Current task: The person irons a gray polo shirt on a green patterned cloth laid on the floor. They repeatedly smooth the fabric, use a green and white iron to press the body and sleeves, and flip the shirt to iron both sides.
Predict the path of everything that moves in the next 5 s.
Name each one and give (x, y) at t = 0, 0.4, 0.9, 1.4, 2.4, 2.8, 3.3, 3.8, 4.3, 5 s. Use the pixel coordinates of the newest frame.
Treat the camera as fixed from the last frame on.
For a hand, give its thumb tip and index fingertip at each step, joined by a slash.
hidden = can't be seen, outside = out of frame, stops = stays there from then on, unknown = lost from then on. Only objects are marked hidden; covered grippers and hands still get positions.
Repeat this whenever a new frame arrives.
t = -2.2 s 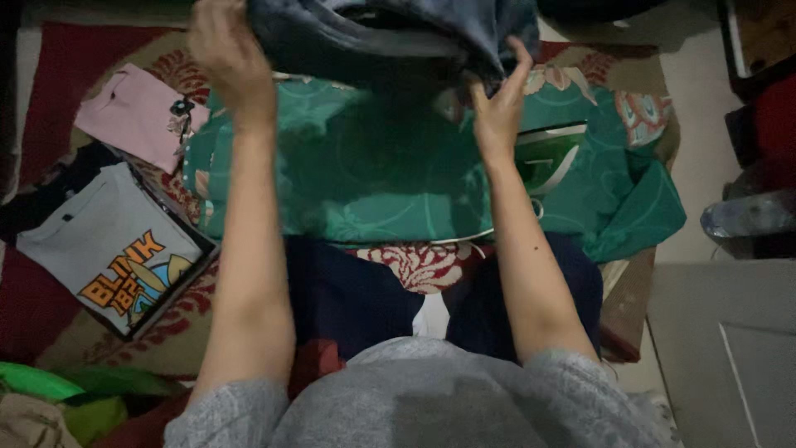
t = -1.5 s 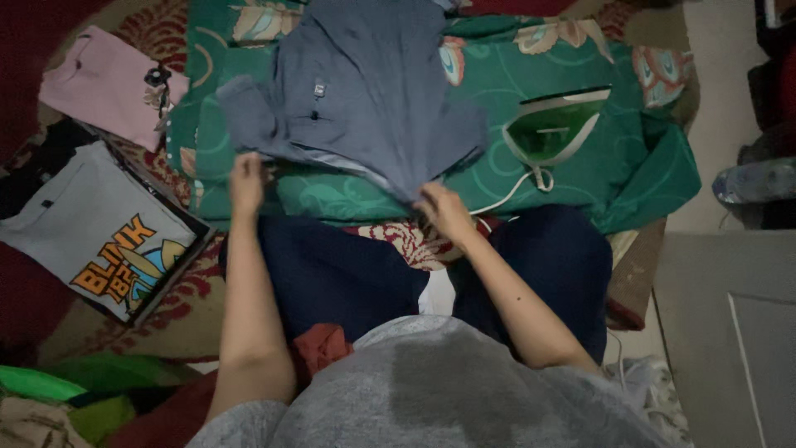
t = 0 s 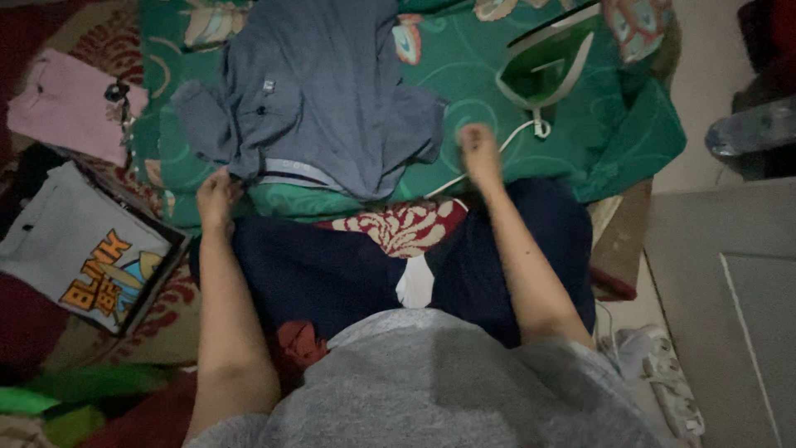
gray polo shirt: (321, 90) (328, 92) (340, 97) (338, 90) (314, 29) (281, 61) (287, 84) (287, 82) (298, 92) (304, 83)
left hand: (223, 168)/(229, 168) (193, 179)/(195, 170) (223, 171)/(228, 172) (219, 140)/(238, 143) (43, 85)/(63, 54) (47, 97)/(59, 79) (298, 167)/(288, 160) (292, 154)/(278, 146) (306, 185)/(273, 161) (372, 154)/(368, 131)
right hand: (463, 132)/(470, 128) (509, 134)/(515, 123) (463, 171)/(475, 162) (428, 127)/(424, 133) outside (469, 99)/(468, 87) (452, 144)/(461, 136) (455, 89)/(463, 83) (455, 152)/(467, 135) (446, 172)/(457, 140)

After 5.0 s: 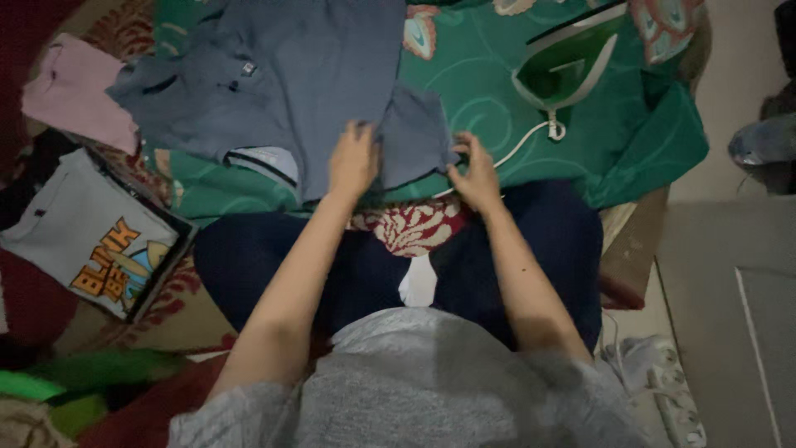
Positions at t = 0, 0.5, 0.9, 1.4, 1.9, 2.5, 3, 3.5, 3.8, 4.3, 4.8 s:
gray polo shirt: (305, 77) (307, 66) (295, 71) (308, 67) (299, 69) (307, 72) (288, 71) stops
green and white iron: (566, 65) (566, 65) (566, 65) (566, 65) (566, 65) (563, 59) (391, 138) (410, 141) (435, 133) (418, 132) (409, 107)
left hand: (373, 150)/(369, 126) (426, 98)/(419, 79) (422, 83)/(415, 74) (434, 147)/(413, 114) (424, 187)/(412, 150) (327, 192)/(321, 175) (311, 189)/(303, 175) (312, 194)/(298, 179) stops
right hand: (448, 169)/(459, 136) (453, 173)/(454, 143) (460, 161)/(461, 150) (465, 151)/(470, 138) (455, 153)/(458, 132) (554, 84)/(591, 74) (387, 126)/(391, 102) (399, 127)/(413, 113) (426, 117)/(440, 100) (411, 105)/(430, 97) (398, 78)/(418, 72)

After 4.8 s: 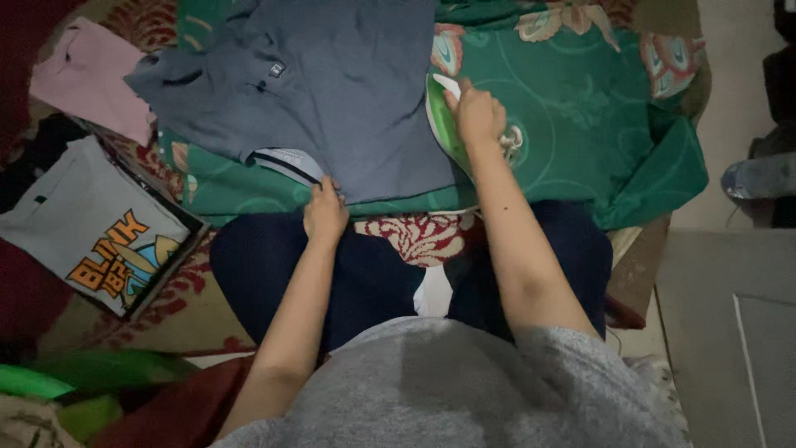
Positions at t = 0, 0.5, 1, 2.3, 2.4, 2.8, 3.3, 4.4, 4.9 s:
gray polo shirt: (333, 77) (333, 77) (329, 88) (326, 105) (329, 105) (326, 104) (334, 71) (308, 47) (305, 51)
green and white iron: (458, 124) (459, 160) (450, 182) (348, 201) (352, 204) (364, 215) (313, 155) (203, 130) (295, 147)
left hand: (343, 198)/(332, 186) (342, 199)/(332, 187) (342, 198)/(328, 181) (248, 159)/(221, 159) (244, 160)/(224, 159) (214, 159)/(216, 152) (188, 135)/(182, 128) (147, 122)/(171, 121) (179, 110)/(181, 116)
right hand: (445, 94)/(465, 90) (450, 135)/(467, 129) (442, 158)/(455, 144) (337, 182)/(351, 165) (339, 188)/(349, 168) (369, 204)/(375, 180) (316, 138)/(328, 115) (215, 139)/(216, 113) (324, 148)/(331, 126)

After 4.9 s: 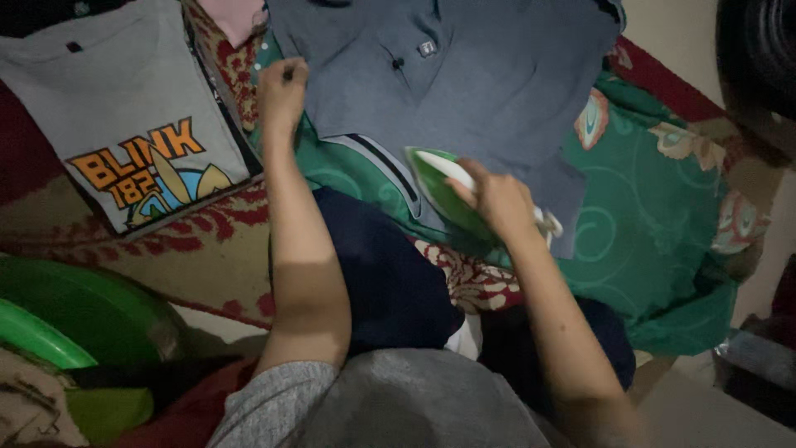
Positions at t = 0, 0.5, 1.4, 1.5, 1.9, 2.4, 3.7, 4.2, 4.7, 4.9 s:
gray polo shirt: (479, 81) (485, 85) (468, 118) (468, 118) (464, 130) (454, 132) (470, 97) stops
green and white iron: (463, 193) (421, 164) (490, 238) (475, 238) (465, 218) (473, 240) (575, 229) (568, 189) (554, 229) (558, 197)
left hand: (302, 62)/(296, 65) (280, 55)/(281, 73) (300, 75)/(274, 55) (313, 85)/(291, 62) (375, 142)/(376, 126) (381, 161)/(380, 153) (390, 204)/(384, 190) stops
right hand: (445, 181)/(458, 159) (402, 152)/(415, 128) (474, 224)/(486, 203) (461, 227)/(473, 206) (447, 200)/(458, 183) (448, 242)/(453, 218) (571, 205)/(588, 205) (572, 159)/(587, 163) (553, 204)/(566, 212) (560, 171)/(574, 177)

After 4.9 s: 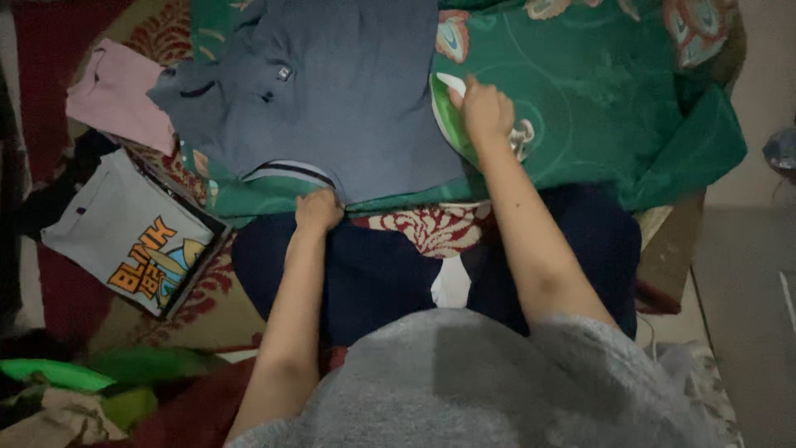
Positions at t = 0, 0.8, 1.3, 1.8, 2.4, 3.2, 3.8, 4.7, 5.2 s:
gray polo shirt: (342, 81) (343, 78) (348, 74) (348, 79) (345, 81) (346, 79) (343, 83) (315, 162) (339, 156)
green and white iron: (463, 118) (446, 193) (546, 113) (607, 117) (599, 108) stops
left hand: (340, 206)/(329, 198) (343, 204)/(332, 196) (341, 199)/(332, 192) (343, 204)/(331, 195) (376, 207)/(360, 214) (428, 165)/(432, 178) (422, 195)/(404, 206) (169, 310)/(187, 285) (233, 190)/(229, 186)
right hand: (450, 94)/(471, 91) (425, 196)/(427, 174) (536, 94)/(560, 87) (604, 135)/(632, 126) (574, 166)/(599, 153) (489, 181)/(488, 175) (487, 179)/(484, 173) (490, 128)/(484, 104) (527, 170)/(539, 159)

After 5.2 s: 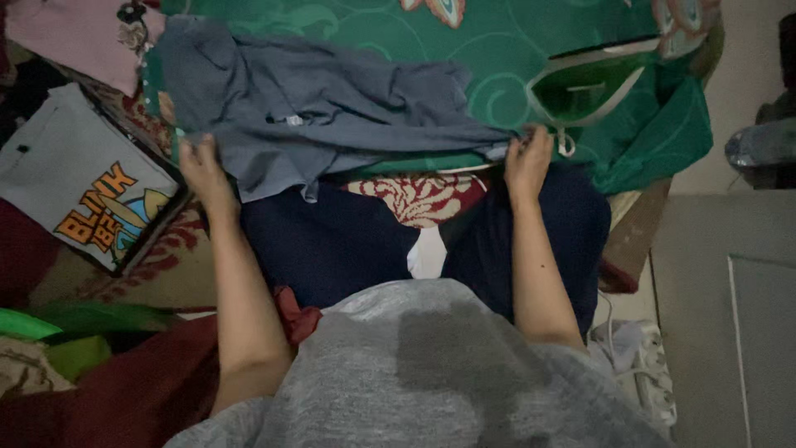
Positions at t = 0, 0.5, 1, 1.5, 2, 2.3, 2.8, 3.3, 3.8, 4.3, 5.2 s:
gray polo shirt: (323, 112) (332, 114) (333, 110) (331, 110) (337, 111) (334, 110) (320, 160) (346, 95) (368, 42) (370, 48) (378, 48)
left hand: (207, 136)/(203, 132) (179, 154)/(184, 147) (209, 129)/(195, 135) (209, 129)/(197, 135) (214, 140)/(211, 140) (142, 131)/(158, 124) (85, 89)/(104, 85) outside (206, 116)/(181, 96) (291, 127)/(284, 113) (290, 131)/(285, 121)
right hand: (514, 140)/(527, 130) (540, 150)/(543, 143) (540, 136)/(550, 123) (522, 153)/(541, 141) (559, 141)/(564, 136) (574, 131)/(584, 116) (629, 77)/(636, 66) outside (514, 124)/(520, 115) (522, 122)/(530, 124) (526, 132)/(536, 126)

